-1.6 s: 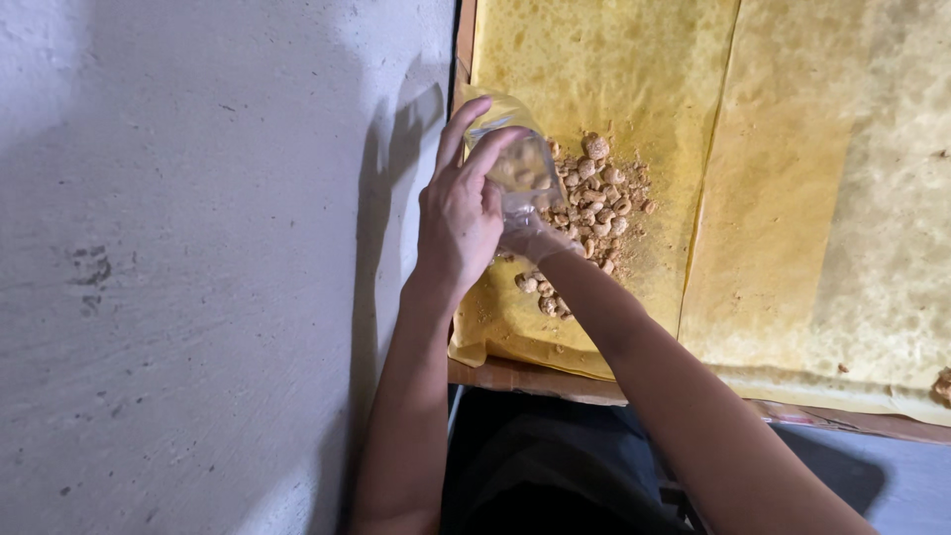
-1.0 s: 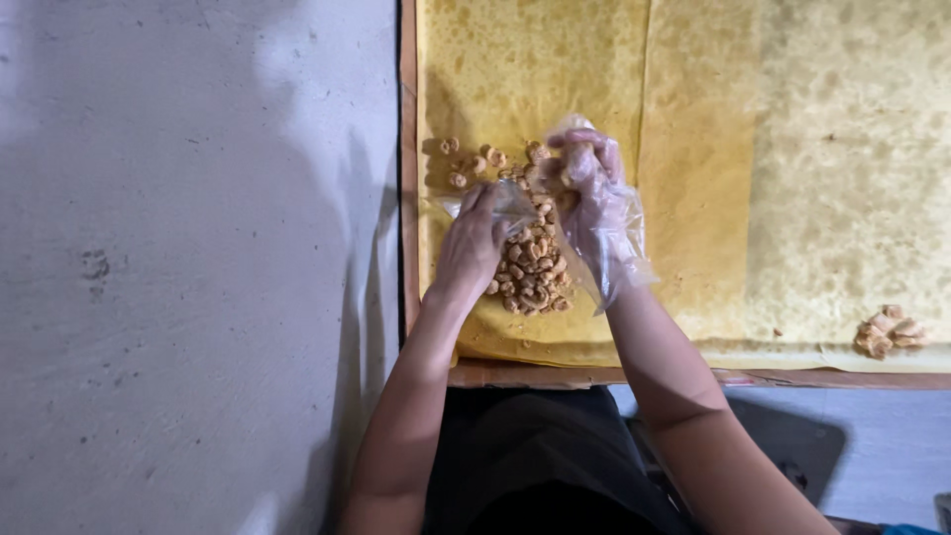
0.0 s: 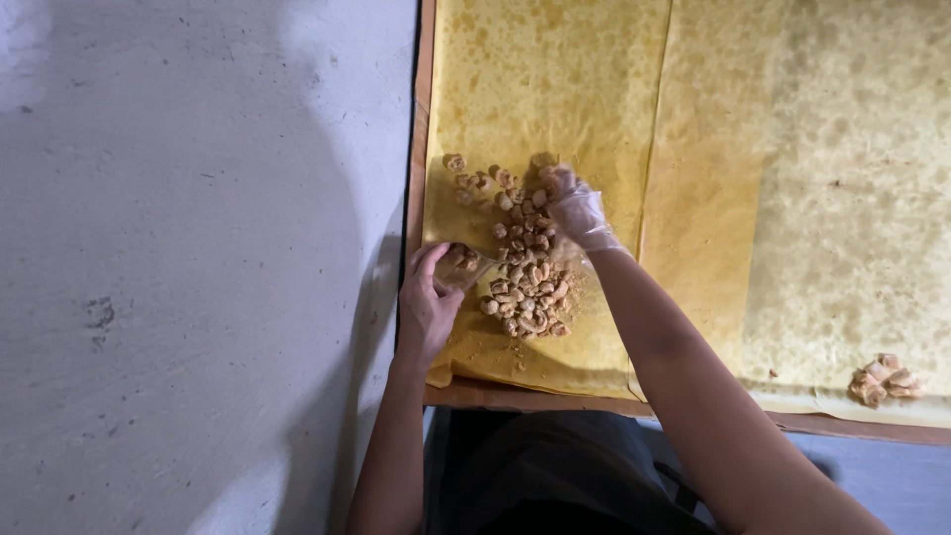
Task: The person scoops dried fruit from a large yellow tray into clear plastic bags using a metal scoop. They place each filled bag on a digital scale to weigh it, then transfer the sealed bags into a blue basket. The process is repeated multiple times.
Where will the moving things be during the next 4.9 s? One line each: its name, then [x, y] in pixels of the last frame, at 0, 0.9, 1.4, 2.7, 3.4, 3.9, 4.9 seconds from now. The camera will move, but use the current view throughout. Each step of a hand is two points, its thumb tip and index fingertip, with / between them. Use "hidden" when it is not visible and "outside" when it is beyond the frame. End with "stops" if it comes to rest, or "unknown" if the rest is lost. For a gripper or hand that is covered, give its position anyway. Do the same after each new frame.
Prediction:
small clear plastic bag: [462, 267] [458, 264] [503, 233] [470, 256] [572, 257] [574, 259] [547, 252]
handful of dried fruit pieces: [478, 184] [473, 167] [535, 187] hidden hidden hidden hidden
handful of dried fruit pieces: [528, 303] [528, 303] [528, 303] [520, 296] [621, 260] hidden hidden
left hand: [453, 289]/[443, 246] [452, 286]/[436, 243] [506, 249]/[491, 207] [469, 277]/[451, 232] [579, 288]/[567, 236] [570, 271]/[568, 230] [539, 281]/[540, 220]
right hand: [549, 202]/[545, 176] [474, 220]/[459, 171] [562, 165]/[544, 157] [495, 312]/[489, 278] [638, 253]/[627, 220] [655, 243]/[644, 232] [590, 281]/[591, 274]

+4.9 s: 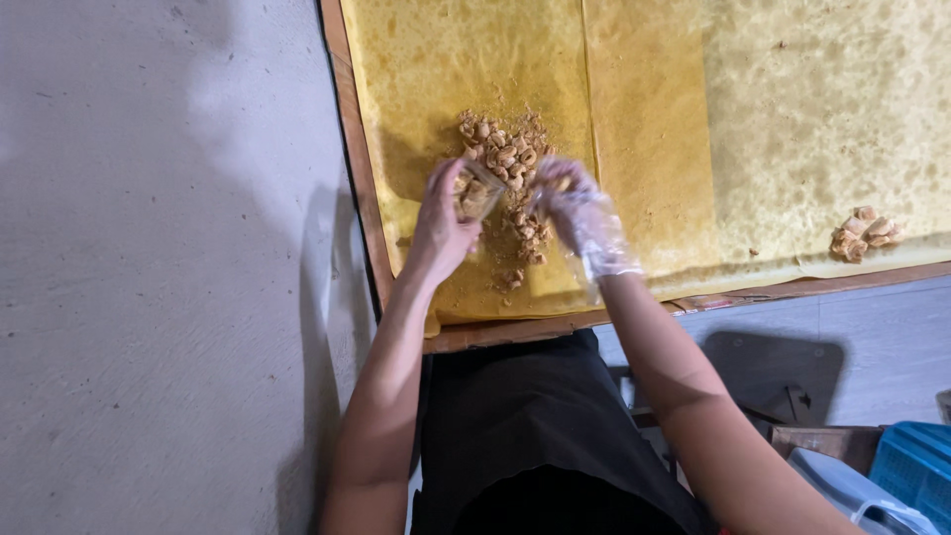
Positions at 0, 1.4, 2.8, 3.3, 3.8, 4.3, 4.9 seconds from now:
small clear plastic bag: [477, 192] [454, 205] [426, 179] [413, 187] [427, 192] [465, 192] [425, 223]
left hand: [476, 224]/[463, 161] [451, 232]/[442, 183] [426, 204]/[416, 151] [407, 211]/[395, 161] [429, 218]/[412, 160] [448, 214]/[446, 167] [418, 246]/[410, 193]
right hand: [532, 214]/[531, 208] [555, 236]/[549, 223] [543, 173]/[535, 162] [484, 191]/[457, 170] [492, 158]/[490, 137] [512, 146]/[495, 109] [501, 201]/[492, 181]

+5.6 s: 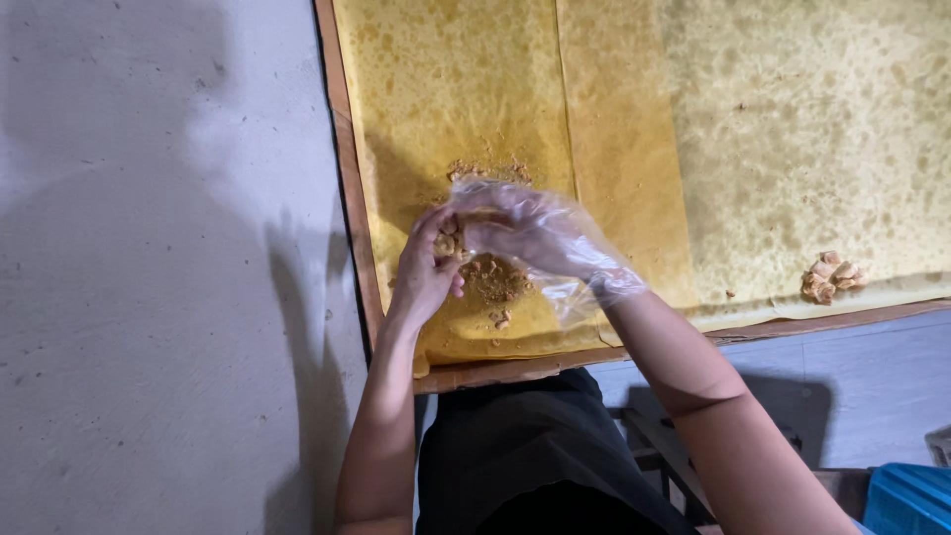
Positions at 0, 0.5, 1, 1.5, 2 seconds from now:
small clear plastic bag: [452, 239] [442, 257] [378, 209] [384, 220] [389, 223]
left hand: [456, 258]/[446, 209] [427, 266]/[424, 216] [374, 243]/[355, 187] [377, 252]/[359, 197] [384, 257]/[365, 200]
right hand: [477, 234]/[468, 204] [538, 209]/[532, 201] [461, 267]/[439, 238] [476, 242]/[472, 231] [502, 215]/[494, 204]

